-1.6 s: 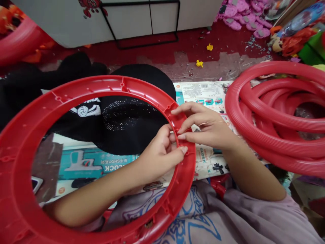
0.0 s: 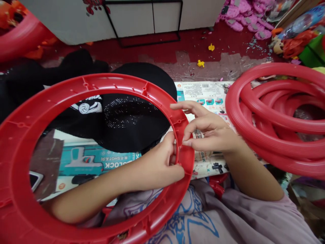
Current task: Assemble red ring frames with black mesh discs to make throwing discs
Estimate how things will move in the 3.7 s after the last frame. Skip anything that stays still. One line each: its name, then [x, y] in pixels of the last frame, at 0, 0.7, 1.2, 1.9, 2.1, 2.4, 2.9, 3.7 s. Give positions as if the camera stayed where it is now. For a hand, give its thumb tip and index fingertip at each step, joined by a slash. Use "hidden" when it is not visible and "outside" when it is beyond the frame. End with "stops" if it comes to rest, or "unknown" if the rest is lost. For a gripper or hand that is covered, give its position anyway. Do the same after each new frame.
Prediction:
red plastic ring frame: [91, 160] [98, 159] [94, 162] [79, 164] [78, 167] [79, 176] [85, 158] [90, 153]
thin copper wire: [213, 131] [211, 135] [216, 147] hidden hidden hidden [209, 119] [205, 128]
left hand: [188, 169]/[190, 140] [186, 171]/[190, 144] [188, 169]/[188, 146] [177, 153]/[175, 130] [175, 148]/[173, 127] [177, 146]/[175, 127] [177, 152]/[178, 129] [178, 156]/[179, 137]
right hand: [185, 143]/[186, 144] [185, 144]/[183, 150] [187, 145]/[183, 147] [196, 107]/[190, 106] [176, 114]/[174, 109] [182, 134]/[179, 131] [180, 133]/[181, 133] [176, 135]/[174, 138]

